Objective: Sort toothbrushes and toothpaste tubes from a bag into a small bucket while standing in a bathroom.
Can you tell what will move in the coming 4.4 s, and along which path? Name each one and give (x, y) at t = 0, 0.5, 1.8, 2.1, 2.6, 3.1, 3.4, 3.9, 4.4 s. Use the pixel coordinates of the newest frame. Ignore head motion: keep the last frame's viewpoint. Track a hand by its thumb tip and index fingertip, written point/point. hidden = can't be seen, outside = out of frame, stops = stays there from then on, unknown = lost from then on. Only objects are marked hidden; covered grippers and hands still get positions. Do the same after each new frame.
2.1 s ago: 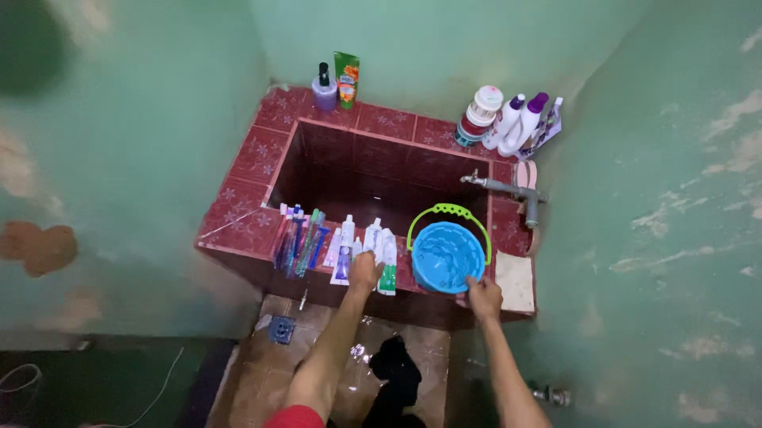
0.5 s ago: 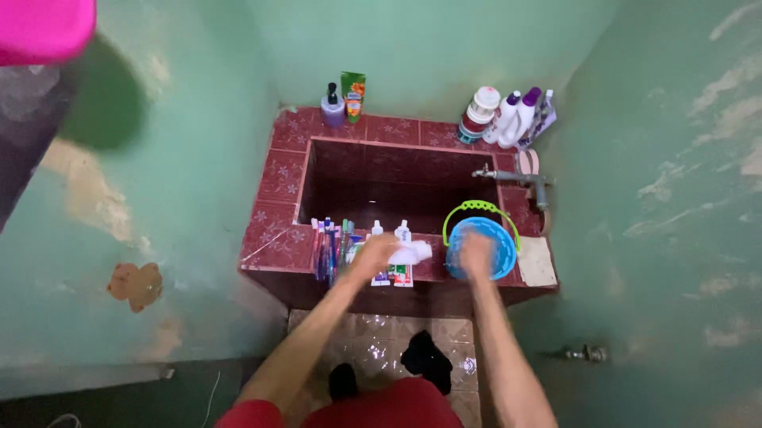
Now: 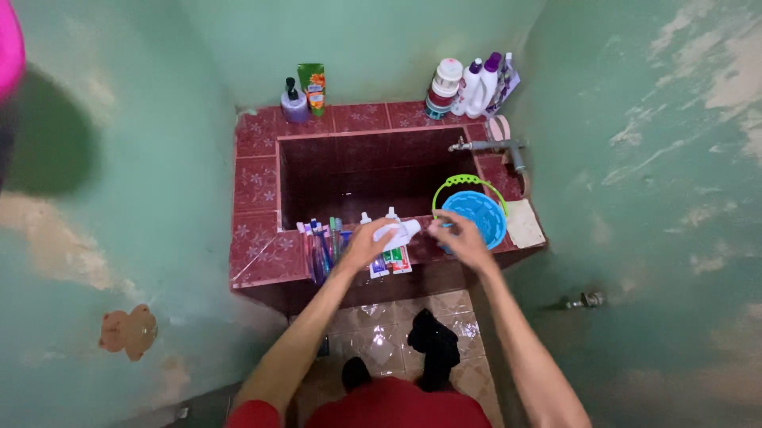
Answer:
large white and green toothpaste tube: (398, 233) (430, 232) (477, 214) (477, 212) (476, 206) stops
small white and green toothpaste tube: (393, 257) hidden hidden hidden (404, 257) (422, 240) (432, 232) (456, 228) (489, 211)
left hand: (395, 232)/(397, 224) (428, 225)/(429, 222) (404, 247)/(393, 242) (406, 249)/(394, 240) (412, 249)/(399, 245) (423, 237)/(421, 236) (437, 232)/(437, 229) (469, 225)/(466, 223) (436, 221)/(432, 214)
right hand: (435, 227)/(433, 214) (433, 229)/(432, 220) (486, 205)/(474, 189) (483, 207)/(477, 183) (487, 212)/(489, 189) (460, 222)/(460, 211) (442, 228)/(438, 219) (475, 217)/(471, 219) (487, 208)/(490, 207)

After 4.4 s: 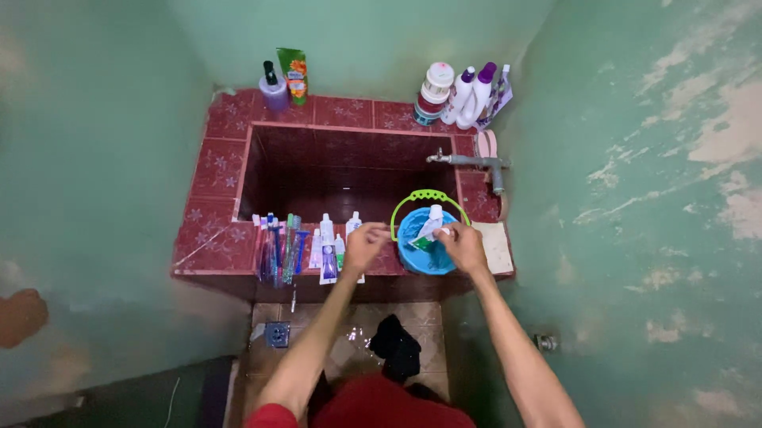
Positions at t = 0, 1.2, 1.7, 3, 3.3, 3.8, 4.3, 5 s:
small white and green toothpaste tube: (442, 233) (413, 237) stops
white and red Pepsodent toothpaste tube: (354, 234) (364, 250) (364, 232) (447, 235) (427, 234) stops
left hand: (386, 235)/(385, 226) (362, 223)/(357, 217) (365, 217)/(369, 204) (419, 239)/(400, 218) (407, 238)/(405, 223) (384, 230)/(374, 229) (339, 256)/(326, 253) (343, 263)/(321, 247)
right hand: (436, 230)/(442, 230) (432, 245)/(435, 239) (372, 212)/(373, 194) (460, 230)/(467, 225) (444, 228)/(448, 218) (431, 236)/(443, 221) (423, 248)/(431, 246) (402, 282)/(417, 270)

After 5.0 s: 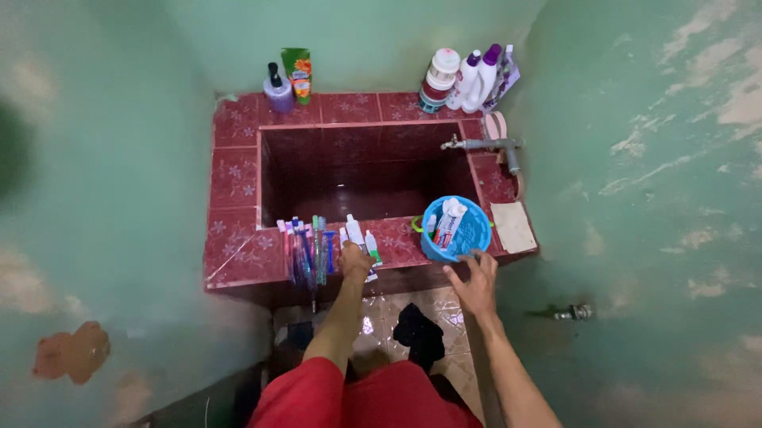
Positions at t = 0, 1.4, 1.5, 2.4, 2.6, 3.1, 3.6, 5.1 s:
white and blue toothpaste tube: (358, 245) (481, 220) (478, 218) (454, 214) stops
small white and pink tube: (344, 238) (344, 238) (344, 238) (344, 238) (344, 238) (339, 240) (365, 242) (444, 223)
left hand: (374, 260)/(349, 247) (455, 216)/(459, 204) (455, 212)/(456, 201) (435, 213)/(430, 196) (373, 226)/(371, 224) (345, 249)/(339, 250) (367, 255)/(360, 255) (384, 225)/(374, 222)
right hand: (445, 271)/(458, 257) (475, 199)/(496, 192) (474, 202)/(493, 190) (460, 218)/(477, 190) (453, 218)/(462, 201) (432, 247)/(435, 240) (407, 234)/(406, 223) (453, 220)/(452, 218)

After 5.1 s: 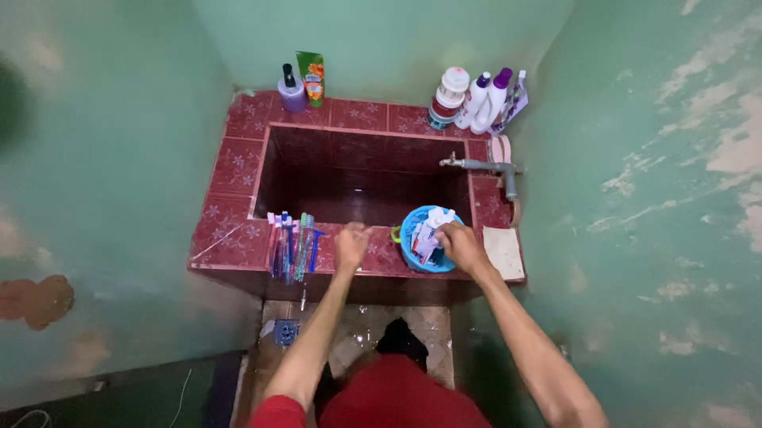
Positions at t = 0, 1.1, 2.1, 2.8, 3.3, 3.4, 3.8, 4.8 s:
blue razor: (314, 250) (314, 250) (314, 250) (324, 235) (394, 224) (423, 232) (460, 247) (444, 245)
left hand: (373, 230)/(364, 227) (411, 236)/(408, 224) (303, 247)/(302, 250) (328, 246)/(327, 249) (395, 236)/(391, 231) (424, 240)/(421, 230) (443, 246)/(439, 237) (357, 257)/(356, 256)
right hand: (439, 235)/(438, 233) (427, 228)/(431, 214) (420, 224)/(428, 224) (423, 242)/(431, 231) (441, 239)/(445, 230) (439, 236)/(451, 217) (467, 239)/(471, 230) (451, 238)/(454, 229)

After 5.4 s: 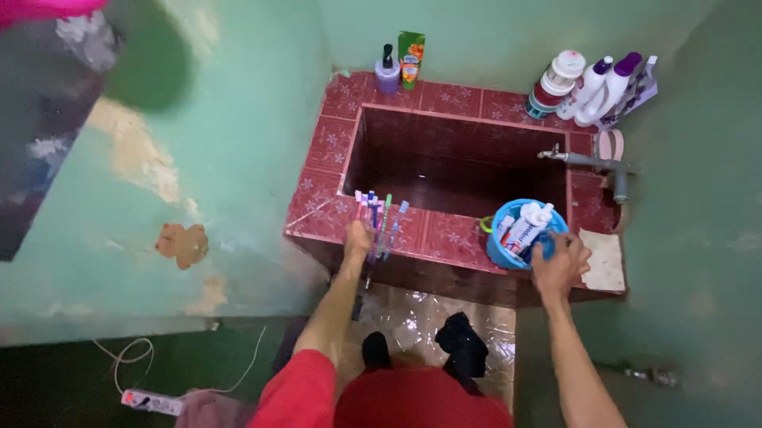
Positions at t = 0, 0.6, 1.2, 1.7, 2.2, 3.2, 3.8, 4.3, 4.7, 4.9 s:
small blue bucket with green handle: (526, 234) (521, 243) (479, 237) stops
gray-blue toothbrush: (394, 231) (394, 231) (394, 231) (394, 231) (394, 231) (448, 206) (496, 233) (470, 224) (455, 217) hidden
left hand: (369, 227)/(368, 229) (376, 230)/(368, 233) (443, 233)/(442, 225) (460, 234)/(462, 226) (391, 247)/(384, 247) (432, 237)/(432, 231) (409, 236)/(405, 234) (374, 239)/(367, 244) (379, 220)/(379, 220) (385, 216)/(385, 216)
right hand: (535, 248)/(548, 234) (494, 268)/(499, 257) (456, 263)/(459, 256) (497, 235)/(502, 220) (487, 243)/(499, 239) (499, 231)/(508, 222) (488, 232)/(510, 215) (463, 221)/(476, 201) (449, 221)/(464, 201) (454, 231)/(470, 210)

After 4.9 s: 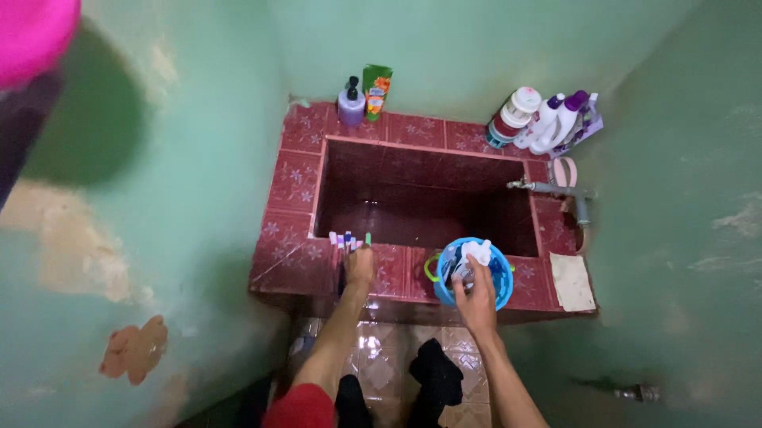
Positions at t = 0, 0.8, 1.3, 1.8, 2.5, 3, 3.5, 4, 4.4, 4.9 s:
green toothbrush: (367, 247) (428, 259) (481, 260) (452, 262) (443, 251) stops
pink toothbrush: (358, 267) (358, 267) (358, 267) (358, 267) (358, 267) (353, 260) (365, 263) (397, 268) (483, 273) (474, 268)
left hand: (367, 255)/(366, 255) (428, 263)/(423, 258) (393, 260)/(388, 255) (340, 279)/(332, 284) (322, 266)/(318, 265) (333, 271)/(327, 267) (340, 268)/(331, 266) (400, 272)/(400, 265) (449, 272)/(445, 253) (433, 262)/(426, 263)
right hand: (454, 276)/(469, 253) (461, 274)/(465, 255) (482, 254)/(495, 231) (447, 267)/(453, 246) (347, 273)/(352, 269) (350, 275)/(357, 274) (364, 282)/(373, 275) (408, 287)/(413, 273) (486, 271)/(497, 250) (474, 262)/(481, 247)

